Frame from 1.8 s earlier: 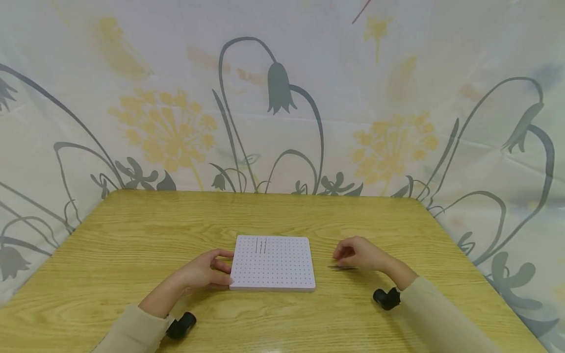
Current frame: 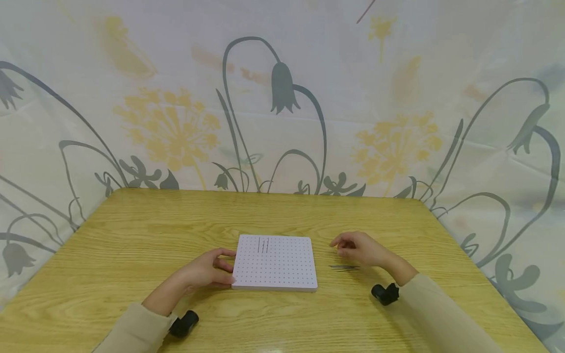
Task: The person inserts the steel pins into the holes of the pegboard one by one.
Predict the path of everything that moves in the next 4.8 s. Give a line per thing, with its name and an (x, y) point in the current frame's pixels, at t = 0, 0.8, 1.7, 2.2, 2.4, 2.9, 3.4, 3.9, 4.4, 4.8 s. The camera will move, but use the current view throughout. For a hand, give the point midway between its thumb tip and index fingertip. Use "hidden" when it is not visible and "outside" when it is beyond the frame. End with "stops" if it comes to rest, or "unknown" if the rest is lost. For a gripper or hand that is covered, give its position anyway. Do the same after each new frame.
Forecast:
thin steel pin: (336, 251) (321, 236) (306, 234) (297, 232) (291, 240) (281, 244) (273, 244) stops
right hand: (337, 249) (321, 236) (303, 236) (296, 234) (292, 235) (282, 236) (276, 237) (274, 242) (279, 239) (288, 240)

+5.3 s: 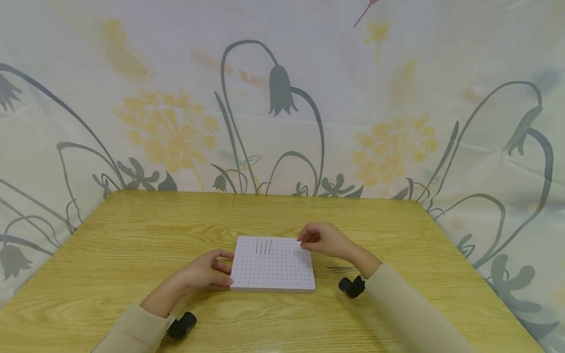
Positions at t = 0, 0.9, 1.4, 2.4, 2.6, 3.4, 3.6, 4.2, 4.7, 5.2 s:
thin steel pin: hidden hidden hidden hidden hidden (335, 244) (327, 243) (311, 238) (300, 239) (286, 241)
right hand: (302, 244) (326, 252) (338, 259) (344, 267) (344, 266) (333, 246) (326, 246) (313, 239) (301, 239) (288, 240)

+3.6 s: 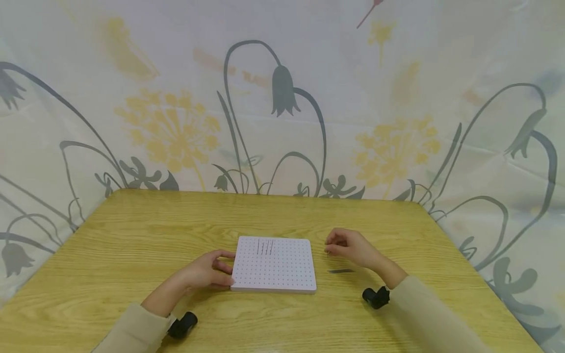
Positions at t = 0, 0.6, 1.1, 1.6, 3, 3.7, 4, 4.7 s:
thin steel pin: (328, 244) (312, 239) (301, 240) (287, 241) (277, 248) stops
right hand: (328, 247) (314, 240) (302, 240) (290, 240) (287, 249) (304, 250) (311, 252) (327, 260)

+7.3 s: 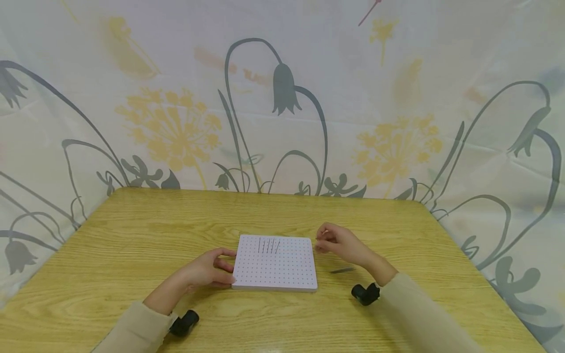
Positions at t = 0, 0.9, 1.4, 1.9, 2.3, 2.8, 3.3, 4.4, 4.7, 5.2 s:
thin steel pin: (318, 242) (295, 239) (285, 241) (282, 244) stops
right hand: (319, 241) (298, 238) (288, 241) (284, 240) (283, 245) (290, 249) (303, 251) (327, 260) (331, 265) (340, 268)

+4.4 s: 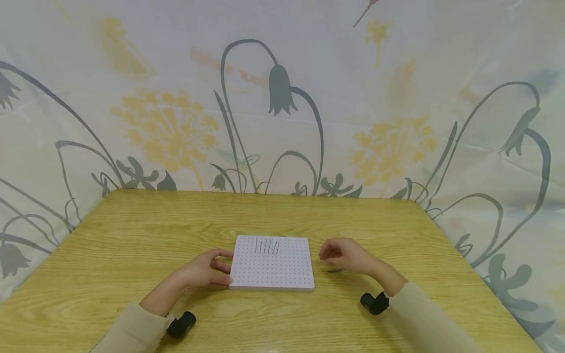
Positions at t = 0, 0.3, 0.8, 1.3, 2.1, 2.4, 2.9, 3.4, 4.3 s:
thin steel pin: hidden hidden hidden (336, 270) (328, 252) (319, 250) (303, 249) (287, 252) (261, 248)
right hand: (324, 259) (328, 264) (337, 268) (336, 269) (327, 253) (319, 251) (305, 250) (289, 251) (266, 245)

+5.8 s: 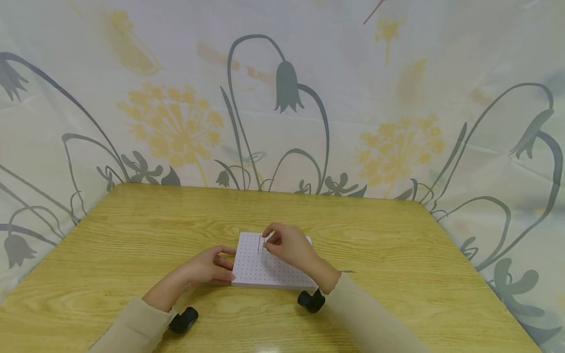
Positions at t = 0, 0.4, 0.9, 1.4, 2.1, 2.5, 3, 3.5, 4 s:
thin steel pin: hidden hidden hidden hidden hidden hidden (338, 272) (342, 256) (333, 248)
right hand: (266, 242) (280, 245) (298, 249) (317, 250) (336, 264) (338, 270) (339, 271) (341, 256) (333, 248)

